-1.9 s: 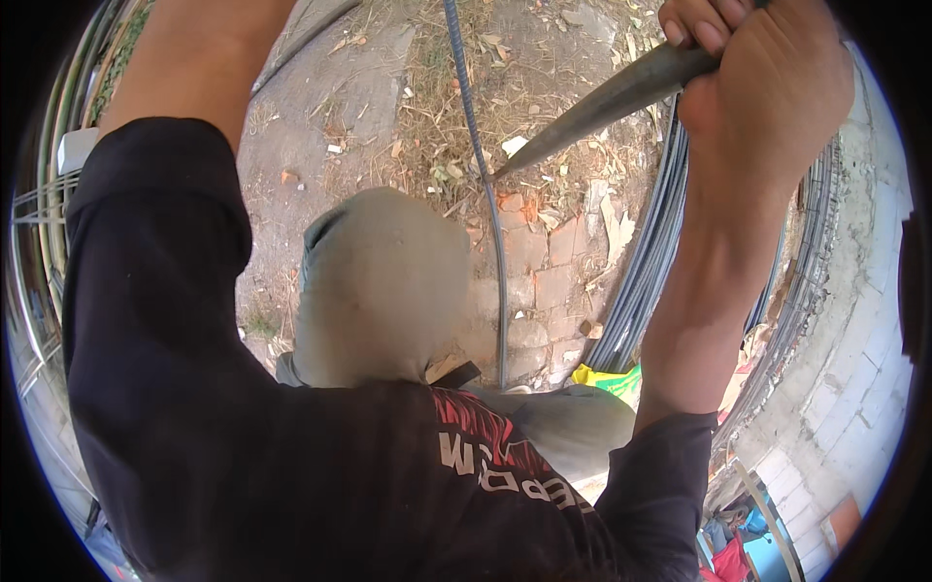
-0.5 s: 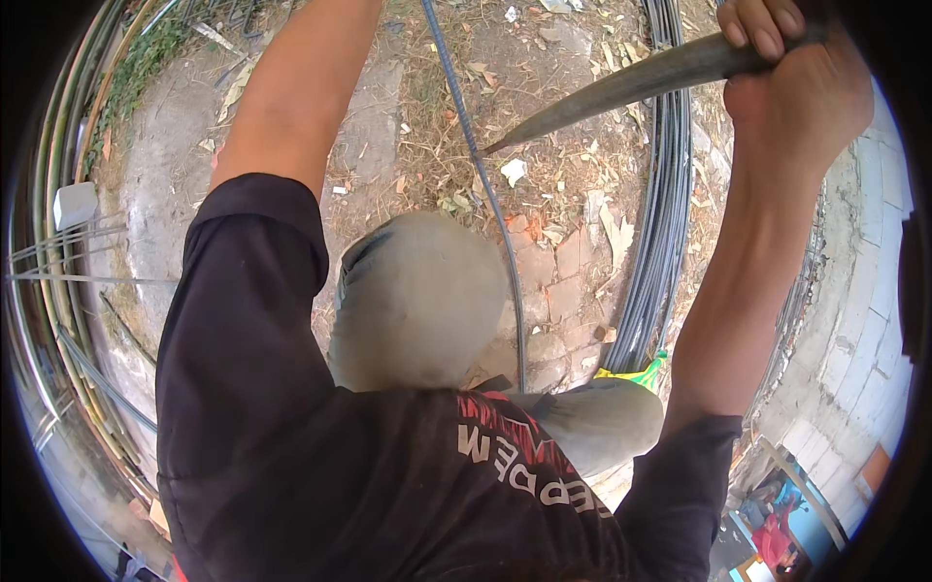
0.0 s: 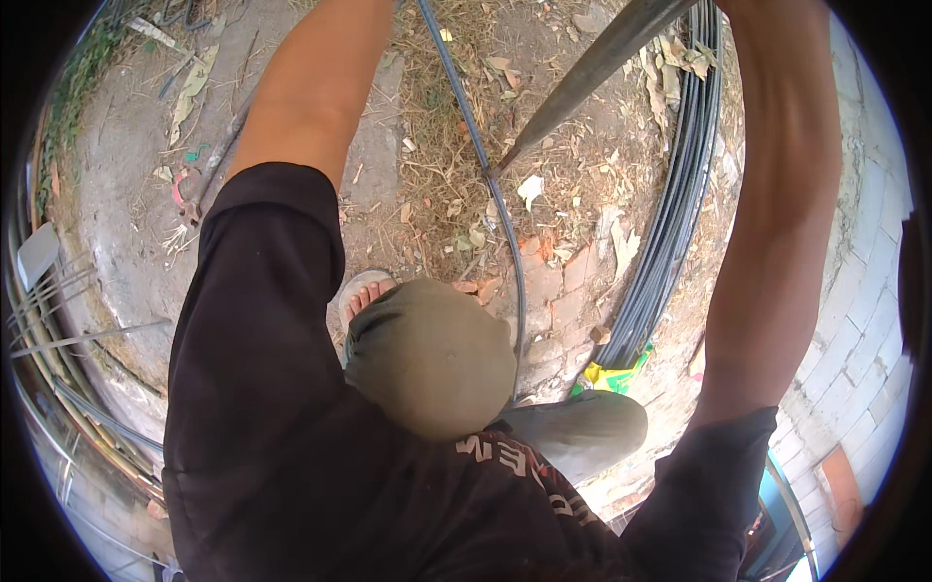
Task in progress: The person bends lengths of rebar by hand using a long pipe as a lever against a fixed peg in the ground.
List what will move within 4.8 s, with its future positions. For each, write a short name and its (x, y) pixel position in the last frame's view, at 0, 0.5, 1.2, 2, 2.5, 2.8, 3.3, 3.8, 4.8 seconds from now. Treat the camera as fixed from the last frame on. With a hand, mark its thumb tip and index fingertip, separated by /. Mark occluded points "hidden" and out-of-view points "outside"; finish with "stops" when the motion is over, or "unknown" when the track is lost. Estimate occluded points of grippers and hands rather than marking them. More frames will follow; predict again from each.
long steel rebar rod: (499, 201) (517, 222) (521, 237) (476, 279) (418, 573) outside (485, 473) (471, 448) (425, 436)
metal pipe rebar bender with notched tip: (727, 294) (712, 266) (641, 435) (609, 504) outside outside outside outside outside
left hand: outside outside (480, 178)/(484, 150) (433, 178)/(419, 146) outside outside (499, 472)/(502, 440) (469, 422)/(470, 372) (429, 409)/(410, 336)

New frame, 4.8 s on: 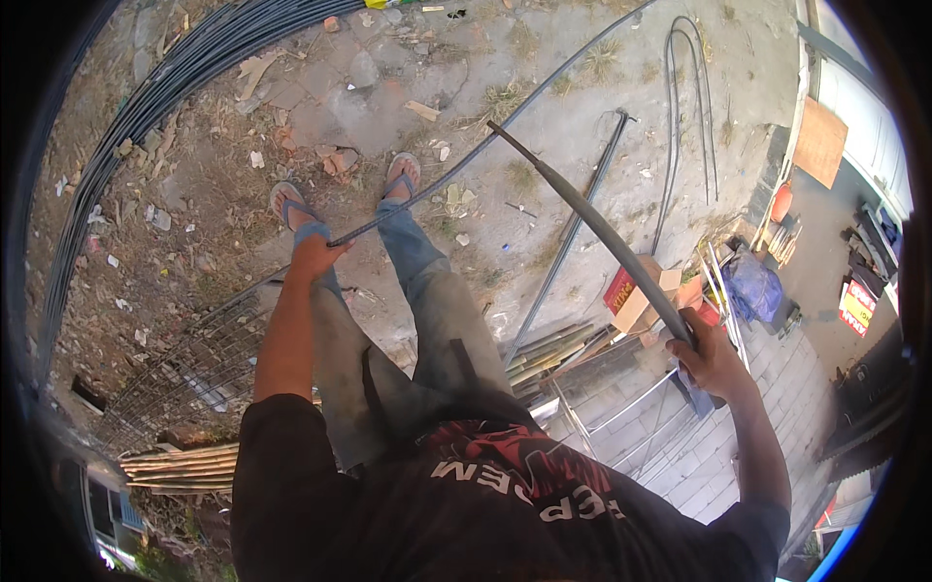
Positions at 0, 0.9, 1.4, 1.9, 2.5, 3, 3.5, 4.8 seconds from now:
long steel rebar rod: (408, 205) (394, 201) (364, 178) (374, 222) (357, 228) (357, 239) (353, 218) (286, 160)
metal pipe rebar bender with notched tip: (600, 228) (531, 240) (477, 208) (524, 237) (488, 286) (485, 293) (426, 281) (394, 226)
left hand: (351, 244)/(325, 256) (330, 237)/(320, 239) (314, 216)/(302, 215) (326, 249)/(313, 250) (320, 254)/(309, 256) (312, 265)/(299, 268) (308, 247)/(294, 253) (222, 195)/(213, 196)
right hand: (674, 343)/(678, 332) (560, 346)/(563, 365) (491, 289)/(497, 309) (564, 329)/(582, 350) (533, 376)/(539, 385) (519, 394)/(524, 412) (435, 379)/(439, 396) (394, 340)/(399, 345)

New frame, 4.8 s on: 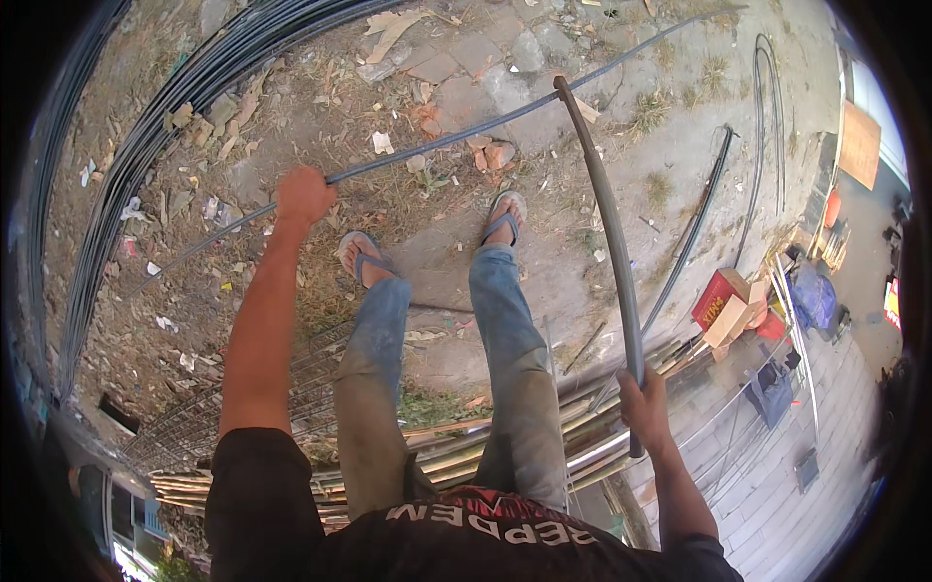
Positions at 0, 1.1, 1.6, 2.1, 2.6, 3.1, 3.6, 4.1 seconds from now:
long steel rebar rod: (430, 147) (440, 199) (426, 198) (424, 190) (417, 198) (400, 183) (400, 202) (381, 197)
metal pipe rebar bender with notched tip: (613, 236) (602, 290) (561, 293) (529, 298) (509, 289) (483, 268) (548, 275) (572, 283)
left hand: (332, 187)/(314, 189) (379, 229)/(362, 234) (374, 226)/(360, 230) (373, 221)/(362, 224) (297, 252)/(280, 257) (288, 253)/(274, 260) (291, 275)/(279, 281) (269, 280)/(256, 287)
right hand: (623, 373)/(622, 378) (646, 401)/(643, 415) (578, 449)/(572, 459) (519, 445)/(509, 465) (513, 399)/(502, 414) (483, 359)/(478, 381) (557, 375)/(568, 385) (609, 412)/(616, 417)

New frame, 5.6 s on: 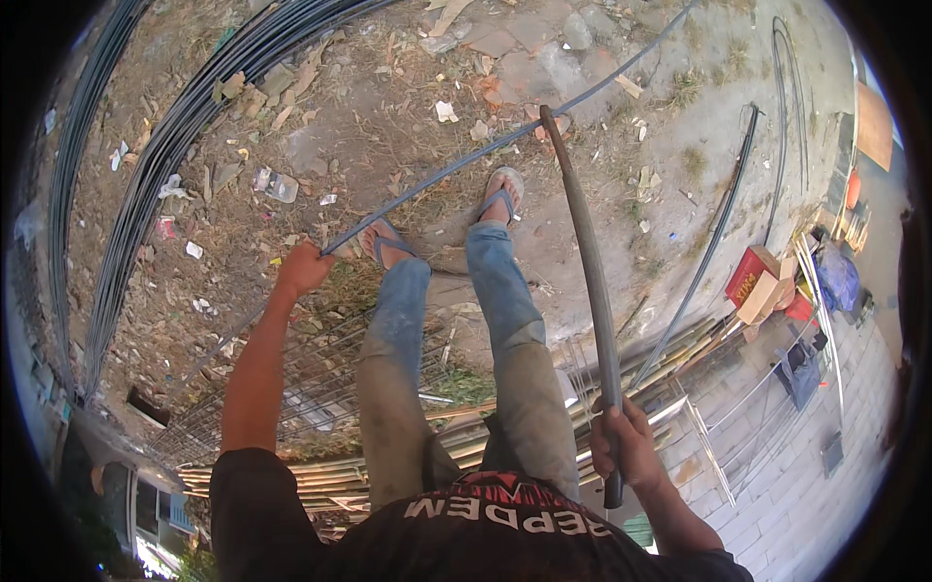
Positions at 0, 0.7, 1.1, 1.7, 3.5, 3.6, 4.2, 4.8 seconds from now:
long steel rebar rod: (444, 172) (455, 187) (439, 163) (457, 104) (503, 76) (503, 75) (505, 95) (480, 92)
metal pipe rebar bender with notched tip: (594, 274) (550, 276) (597, 246) (580, 223) (653, 132) (649, 130) (693, 149) (639, 153)
left hand: (330, 257)/(315, 267) (376, 281)/(363, 288) (355, 250)/(337, 247) (360, 197)/(339, 182) (441, 119)/(426, 129) (440, 118)/(426, 128) (445, 140)/(432, 147) (426, 128)/(410, 140)
right hand: (613, 406)/(601, 411) (540, 367)/(540, 382) (604, 362)/(613, 369) (609, 347)/(616, 358) (678, 203)/(685, 213) (674, 206)/(679, 213) (732, 207)/(726, 193) (656, 222)/(651, 219)

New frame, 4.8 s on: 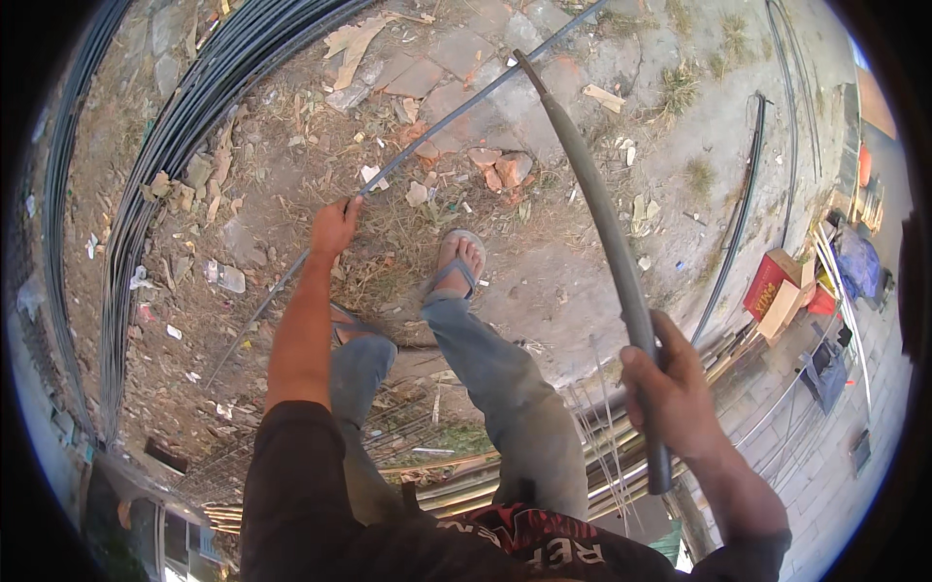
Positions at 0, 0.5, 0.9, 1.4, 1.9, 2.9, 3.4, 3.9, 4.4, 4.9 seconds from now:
long steel rebar rod: (422, 140) (423, 143) (419, 160) (404, 153) (402, 164) (423, 148) (414, 152) (408, 142) (445, 124) (445, 124)
metal pipe rebar bender with notched tip: (609, 230) (661, 214) (640, 232) (592, 240) (580, 243) (652, 211) (630, 233) (571, 246) (524, 262) (385, 212)
left hand: (361, 198)/(350, 211) (364, 206)/(355, 219) (372, 214)/(361, 227) (354, 220)/(347, 228) (394, 223)/(370, 202) (392, 188)/(376, 222) (396, 189)/(383, 218) (376, 187)/(368, 217) (418, 209)/(411, 225) (419, 204)/(395, 240)
right hand: (628, 350)/(628, 329) (704, 345)/(693, 322) (679, 369)/(671, 342) (626, 369)/(625, 347) (605, 389)/(600, 366) (726, 354)/(730, 353) (714, 395)/(702, 354) (628, 420)/(609, 393) (530, 388)/(520, 366) (350, 304)/(383, 273)

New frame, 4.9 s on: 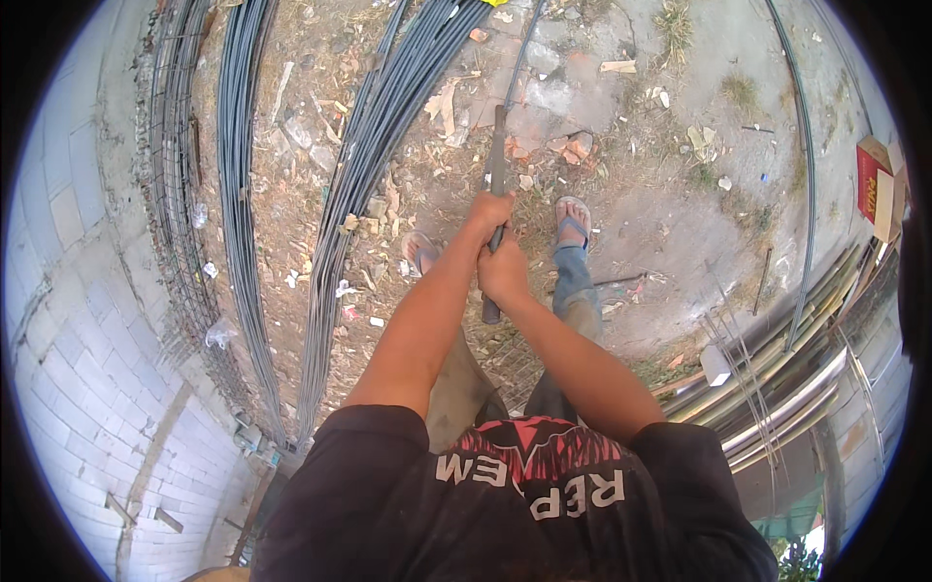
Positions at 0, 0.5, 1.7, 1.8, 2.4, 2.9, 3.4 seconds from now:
long steel rebar rod: (491, 163) (491, 163) (491, 163) (491, 163) (532, 136) (552, 135) (535, 148)
metal pipe rebar bender with notched tip: (495, 201) (469, 204) (584, 279) (575, 276) (590, 258) (593, 264) (630, 222)
left hand: (515, 191)/(508, 213) (487, 199)/(479, 217) (442, 205)/(433, 210) (461, 185)/(450, 190) (505, 161)/(496, 162) (539, 159)/(520, 153) (477, 187)/(465, 196)
right hand: (485, 244)/(501, 229) (447, 249)/(474, 231) (542, 372)/(546, 380) (539, 370)/(541, 378) (564, 362)/(564, 372) (561, 356)/(563, 369) (632, 336)/(642, 341)

